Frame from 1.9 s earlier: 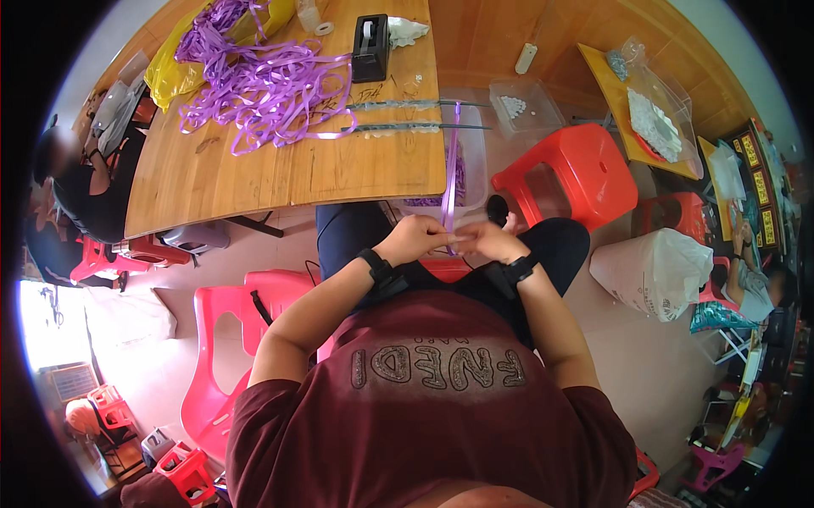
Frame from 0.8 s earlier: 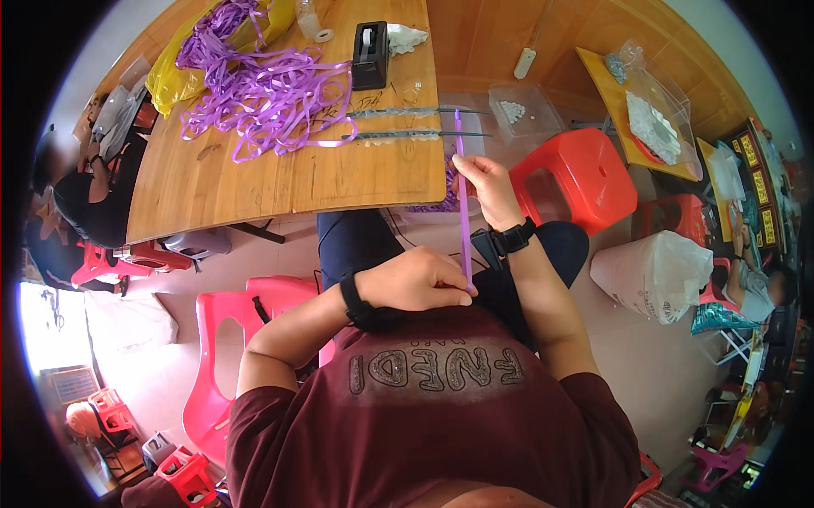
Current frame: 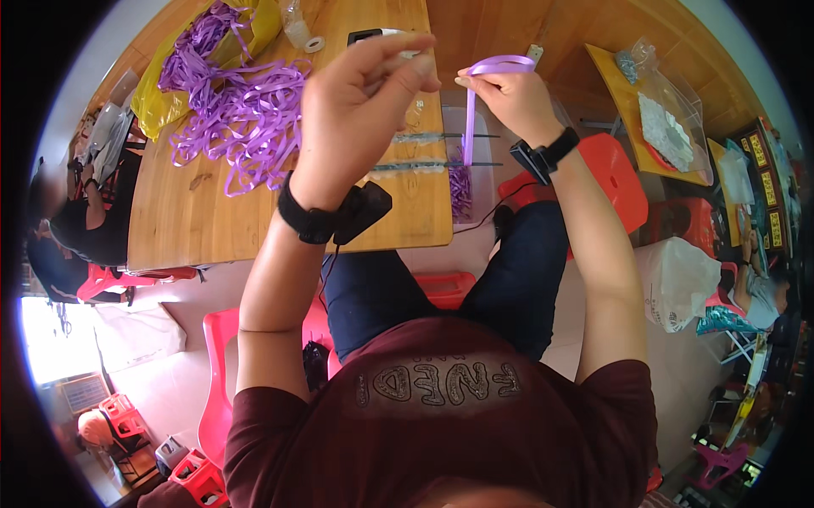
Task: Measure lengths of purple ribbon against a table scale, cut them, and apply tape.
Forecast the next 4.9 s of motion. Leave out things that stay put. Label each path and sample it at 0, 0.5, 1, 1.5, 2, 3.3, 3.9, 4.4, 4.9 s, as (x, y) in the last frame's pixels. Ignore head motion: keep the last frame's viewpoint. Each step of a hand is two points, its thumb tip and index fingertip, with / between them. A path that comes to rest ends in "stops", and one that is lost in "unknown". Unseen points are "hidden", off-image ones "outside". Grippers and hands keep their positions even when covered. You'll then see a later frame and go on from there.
purple ribbon strip: (472, 95) (464, 141) (464, 155) (463, 188) (472, 186) (467, 134) (461, 145) (462, 156) (465, 152)
left hand: (429, 70)/(430, 52) (459, 138)/(460, 136) (458, 141)/(451, 139) (457, 136)/(453, 136) (456, 135)/(453, 134) (447, 108)/(445, 114) (460, 135)/(460, 134) (460, 134)/(457, 139) (457, 134)/(452, 138)
right hand: (466, 84)/(464, 77) (454, 119)/(461, 122) (455, 170)/(449, 169) (457, 258)/(458, 255) (477, 244)/(475, 231) (461, 104)/(454, 95) (469, 118)/(462, 119) (465, 171)/(455, 167) (466, 174)/(458, 178)

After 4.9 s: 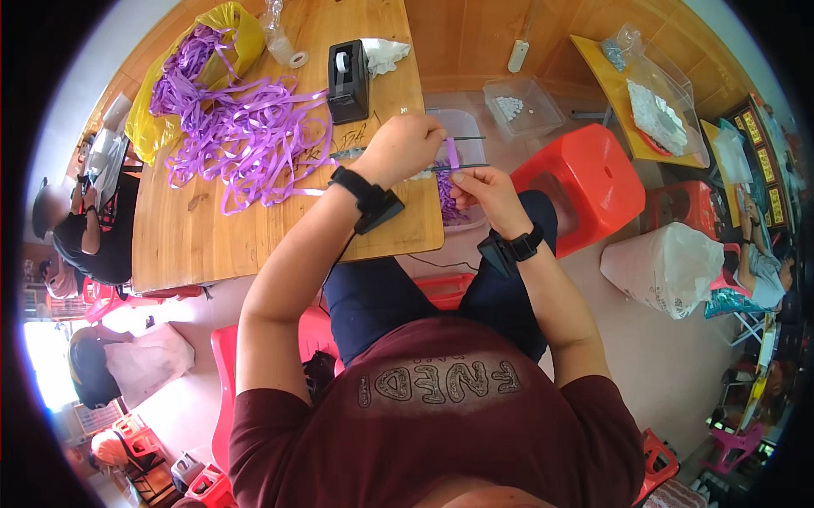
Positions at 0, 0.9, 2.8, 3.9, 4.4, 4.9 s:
left hand: (442, 137)/(438, 141) (455, 180)/(453, 194) (457, 182)/(458, 177) (452, 181)/(455, 182) (453, 180)/(458, 181) (453, 179)/(460, 175)
right hand: (454, 176)/(447, 180) (353, 75)/(360, 81) (460, 153)/(475, 142) (471, 156)/(452, 149) (452, 157)/(435, 159) (466, 139)/(441, 149)

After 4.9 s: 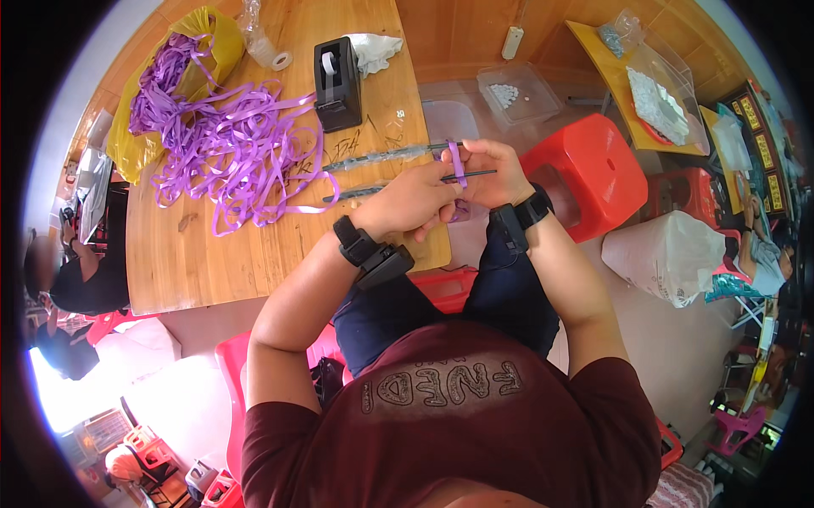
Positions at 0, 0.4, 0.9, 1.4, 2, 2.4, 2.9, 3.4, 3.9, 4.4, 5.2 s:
purple ribbon strip: (458, 164) (455, 163) (453, 165) (449, 159) (452, 160) (447, 160) (447, 163) (449, 165) (490, 168) (498, 186) (462, 232)
left hand: (459, 189)/(465, 182) (458, 191)/(460, 179) (434, 164)/(429, 164) (433, 162)/(421, 178) (464, 146)/(447, 165) (460, 172)/(438, 171) (453, 175)/(436, 174) (446, 147)/(437, 160) (473, 179)/(460, 174) (501, 220)/(493, 219) (458, 267)/(459, 261)
right hand: (470, 143)/(444, 153) (458, 151)/(447, 157) (456, 153)/(448, 155) (455, 170)/(456, 179) (459, 172)/(458, 178) (466, 156)/(459, 161) (440, 169)/(424, 167) (457, 152)/(441, 158) (507, 162)/(497, 167) (533, 186)/(510, 179) (474, 256)/(466, 247)

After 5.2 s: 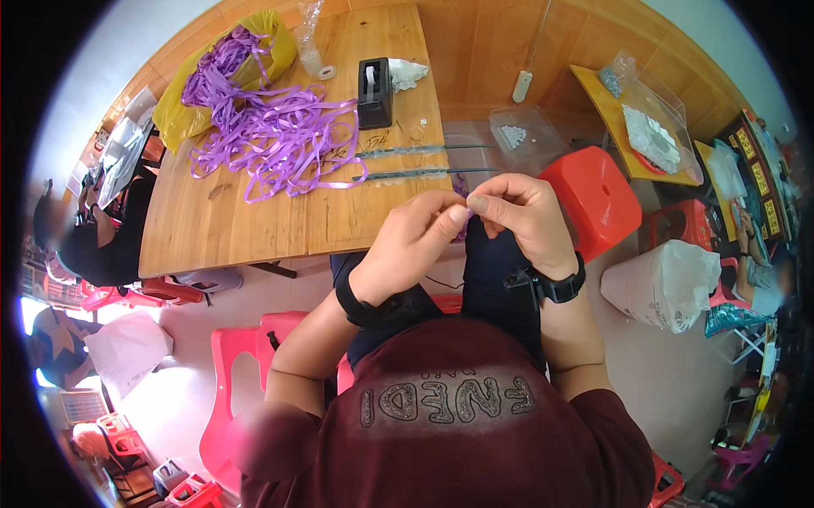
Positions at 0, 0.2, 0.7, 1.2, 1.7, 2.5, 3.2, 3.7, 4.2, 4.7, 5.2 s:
purple ribbon strip: (468, 212) (462, 215) (465, 210) (460, 209) (458, 213) (459, 200) (480, 199) hidden hidden hidden hidden
purple ribbon strip: hidden hidden hidden hidden hidden hidden hidden hidden (408, 228) (380, 195) (426, 17)
tangled pile of purple ribbon: (277, 137) (277, 137) (277, 137) (277, 137) (277, 137) (277, 137) (277, 137) (277, 137) (301, 146) (301, 144) (305, 159)
left hand: (464, 213)/(465, 219) (452, 222)/(454, 221) (447, 223)/(450, 234) (444, 222)/(448, 233) (437, 207)/(451, 223) (457, 211)/(457, 213) (415, 220)/(418, 209) (356, 202)/(353, 196) (373, 190)/(367, 187) (256, 67)/(261, 70) (361, 41)/(367, 53)
right hand: (478, 201)/(471, 200) (465, 201)/(462, 201) (455, 217)/(449, 208) (471, 198)/(460, 193) (469, 181)/(462, 181) (474, 165)/(470, 170) (490, 182)/(483, 181) (495, 188)/(493, 190) (418, 232)/(412, 219) (401, 160)/(380, 127) (409, 59)/(395, 59)

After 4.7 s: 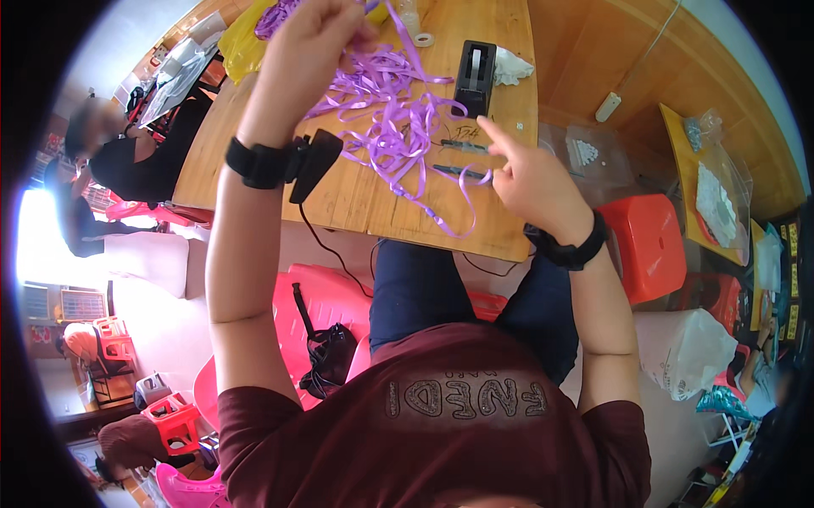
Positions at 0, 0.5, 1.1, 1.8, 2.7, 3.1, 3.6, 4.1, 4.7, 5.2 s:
purple ribbon strip: (468, 203) (592, 40) (589, 190) (627, 207) (569, 167) (606, 180) (635, 211) (572, 197) (574, 183) (603, 204)
tangled pile of purple ribbon: (388, 114) (414, 157) (347, 95) stops
left hand: (361, 18)/(365, 22) (525, 41)/(520, 55) (372, 149)/(373, 122) (589, 273)/(606, 241) (549, 190)/(557, 172) (595, 205)/(594, 180) (633, 236)/(621, 224) (561, 191)/(562, 185) (570, 191)/(572, 185) (599, 214)/(594, 208)
right hand: (495, 167)/(482, 125) (553, 75)/(532, 65) (652, 152)/(631, 112) (660, 190)/(651, 153) (568, 155)/(558, 145) (615, 173)/(608, 156) (651, 196)/(645, 166) (593, 212)/(580, 195) (612, 186)/(606, 173) (622, 181)/(616, 165)

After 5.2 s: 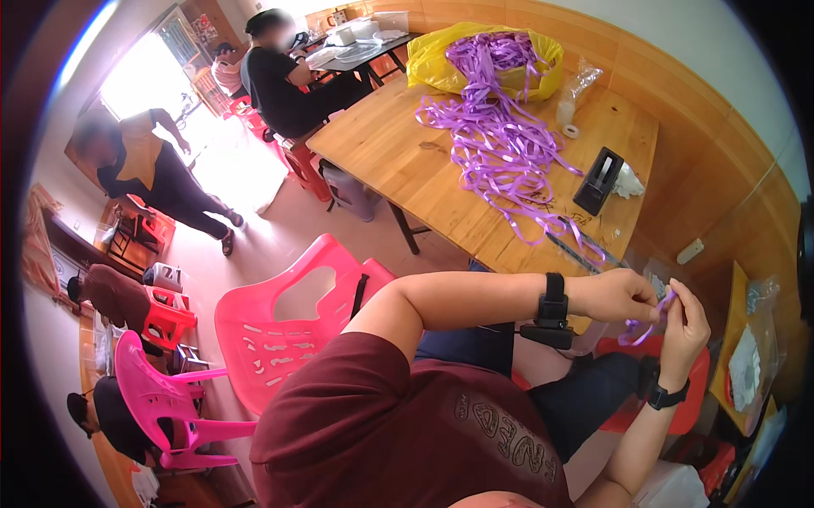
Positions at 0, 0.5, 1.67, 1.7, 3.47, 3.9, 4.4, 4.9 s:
purple ribbon strip: (659, 311) (631, 310) (657, 288) (656, 289) (593, 329) (566, 362) (579, 357) (530, 373)
left hand: (654, 315)/(651, 313) (622, 284)/(624, 283) (622, 283)/(633, 278) (621, 280)/(633, 276) (592, 290)/(597, 302) (590, 334)/(579, 350) (598, 354)/(594, 339) (595, 364)/(583, 369)
right hand: (678, 298)/(678, 283) (675, 286)/(673, 272) (674, 306)/(673, 294) (674, 309)/(672, 297) (600, 337)/(586, 354) (607, 341)/(600, 364) (621, 345)/(604, 367) (618, 359)/(600, 388)

